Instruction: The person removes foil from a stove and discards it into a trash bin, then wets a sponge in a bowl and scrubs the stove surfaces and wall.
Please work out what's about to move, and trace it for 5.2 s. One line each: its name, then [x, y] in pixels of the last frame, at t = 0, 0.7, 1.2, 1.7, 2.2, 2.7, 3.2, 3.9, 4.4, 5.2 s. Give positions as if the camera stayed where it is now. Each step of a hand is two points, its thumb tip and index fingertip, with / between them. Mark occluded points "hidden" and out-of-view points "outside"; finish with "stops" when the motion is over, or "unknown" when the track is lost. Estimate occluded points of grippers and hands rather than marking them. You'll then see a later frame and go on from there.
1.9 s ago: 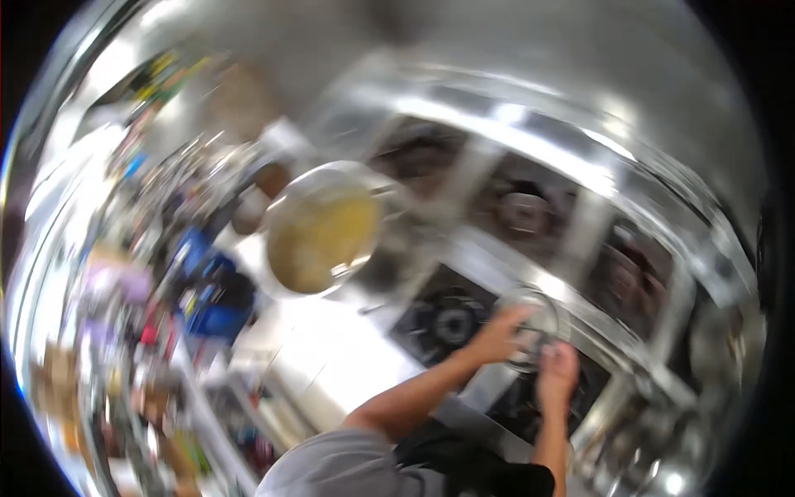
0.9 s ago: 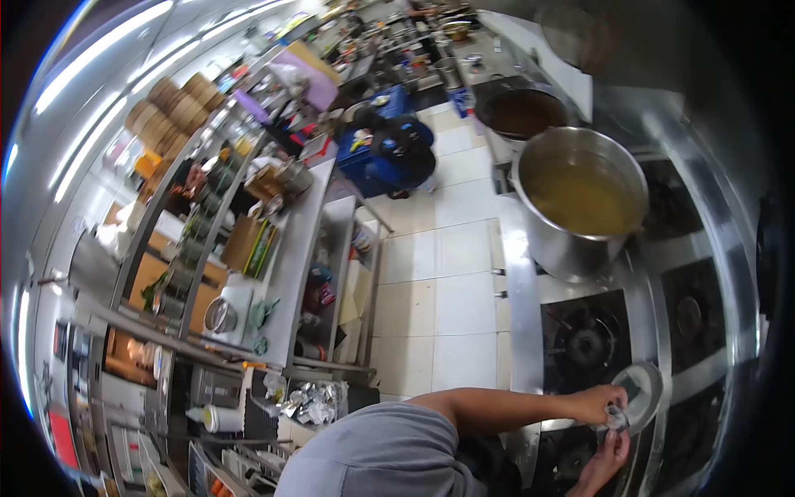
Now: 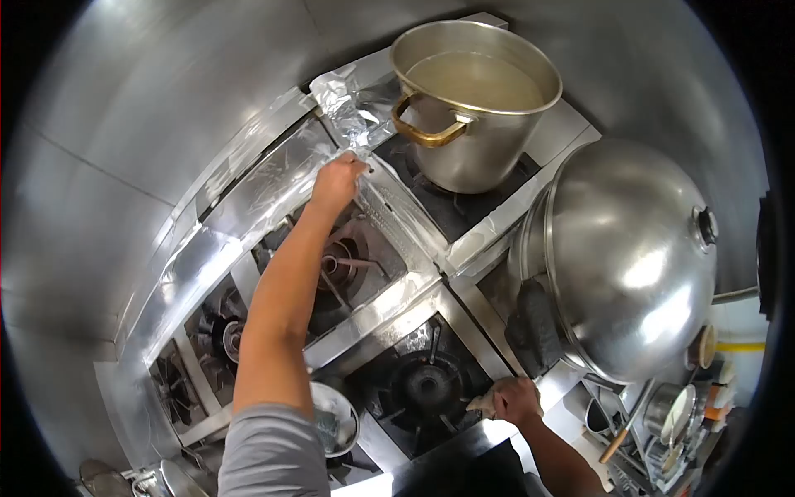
silvery mesh scouring cloth: [359, 158] [374, 165] [368, 168] [371, 167] [390, 184] [412, 208] [422, 227] [408, 206] [426, 226] [367, 195]
left hand: [351, 175]/[364, 167] [369, 172]/[379, 168] [360, 171]/[369, 162] [368, 175]/[376, 166] [382, 194]/[390, 185] [405, 216]/[410, 212] [417, 234]/[423, 230] [409, 220]/[414, 214] [417, 226]/[421, 224] [353, 193]/[367, 196]

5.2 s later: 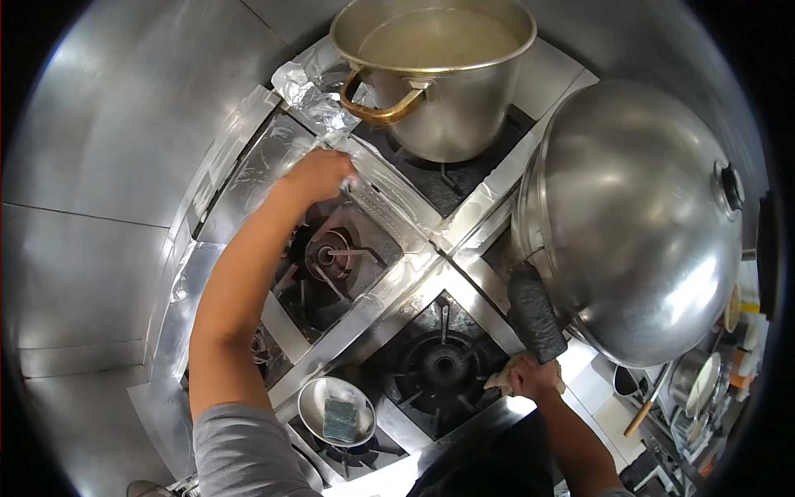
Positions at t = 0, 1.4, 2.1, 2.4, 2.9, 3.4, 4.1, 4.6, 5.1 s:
silvery mesh scouring cloth: [348, 181] [409, 267] [403, 271] [380, 292] [379, 299] [374, 301] [405, 340] [411, 448] [408, 464]
left hand: [332, 182]/[348, 182] [405, 282]/[406, 270] [396, 291]/[399, 273] [381, 305]/[379, 288] [373, 314]/[372, 296] [374, 312]/[373, 301] [410, 350]/[410, 336] [406, 455]/[396, 445] [403, 466]/[401, 461]
right hand: [515, 375]/[518, 374] [519, 373]/[525, 373] [518, 374]/[523, 372] [517, 375]/[521, 372] [515, 376]/[520, 374] [515, 375]/[519, 373] [512, 378]/[517, 375] [422, 449]/[408, 434] [419, 463]/[405, 455]

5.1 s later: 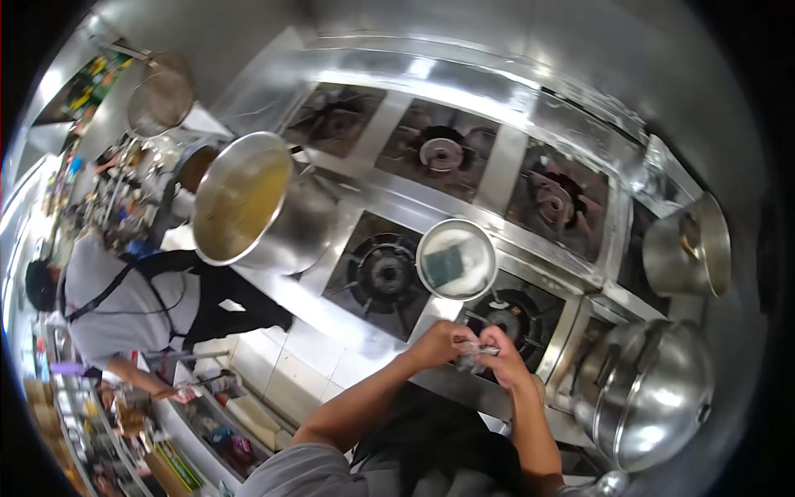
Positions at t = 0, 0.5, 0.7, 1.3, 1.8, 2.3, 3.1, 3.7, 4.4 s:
silvery mesh scouring cloth: [473, 350] [476, 323] [490, 317] [482, 266] [488, 254] [471, 262] [467, 266] [637, 159] [623, 171]
green sponge: [443, 265] [443, 265] [456, 265] [463, 254] [471, 255] [466, 270] [457, 274] [632, 144] [617, 159]
left hand: [473, 348]/[473, 343] [482, 319]/[484, 312] [468, 272]/[467, 249] [470, 263]/[479, 234] [473, 227]/[493, 238] [472, 277]/[453, 246] [465, 282]/[457, 270] [627, 159]/[634, 159] [617, 172]/[620, 172]
right hand: [477, 359]/[481, 343] [475, 331]/[485, 338] [492, 323]/[489, 332] [486, 274]/[480, 270] [498, 258]/[498, 280] [494, 261]/[502, 253] [532, 342]/[526, 339] [526, 375]/[525, 378] [526, 375]/[525, 377]

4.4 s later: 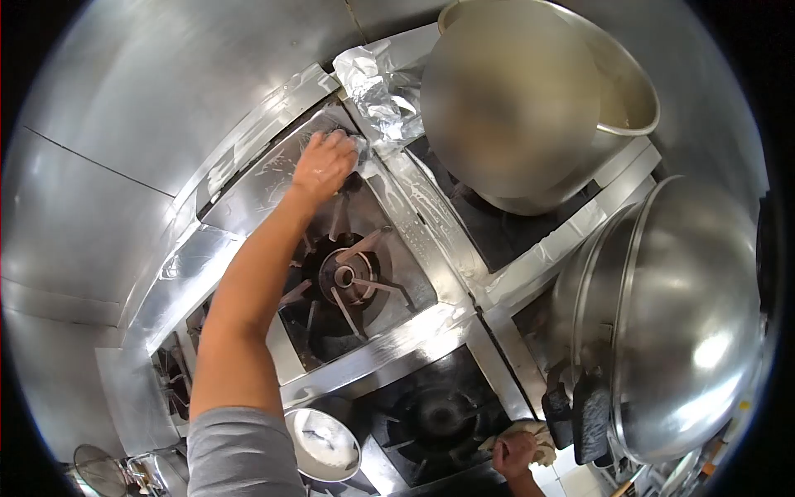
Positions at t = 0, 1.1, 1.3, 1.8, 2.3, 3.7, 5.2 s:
silvery mesh scouring cloth: [352, 149] [324, 155] [321, 127] [311, 145] [261, 180] [210, 124] [267, 82]
green sponge: [338, 144] [318, 153] [315, 129] [298, 148] [253, 185] [219, 132] [264, 97]
left hand: [346, 163]/[352, 155] [320, 179]/[324, 173] [331, 154]/[335, 146] [294, 173]/[304, 162] [261, 193]/[271, 179] [217, 137]/[207, 123] [264, 109]/[269, 89]

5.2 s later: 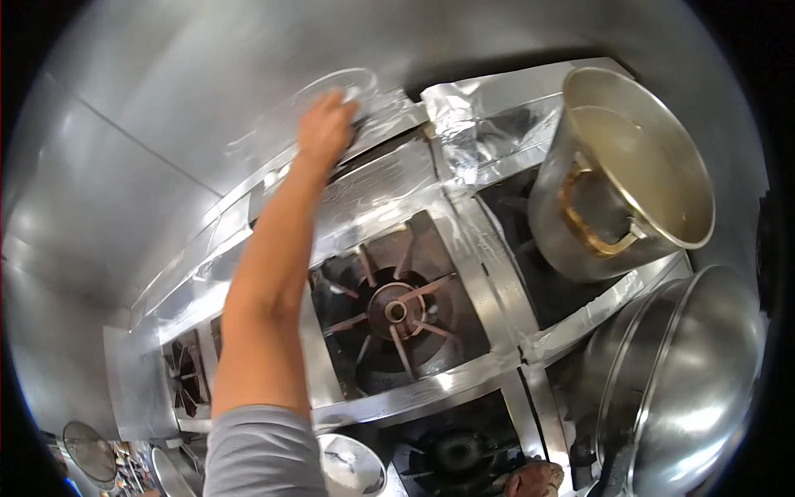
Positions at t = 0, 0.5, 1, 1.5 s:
silvery mesh scouring cloth: [349, 98] [308, 87] [288, 99] [274, 64]
green sponge: [345, 114] [304, 95] [284, 112] [274, 76]
left hand: [342, 126]/[351, 106] [301, 125]/[301, 96] [282, 127]/[288, 102] [302, 82]/[302, 58]

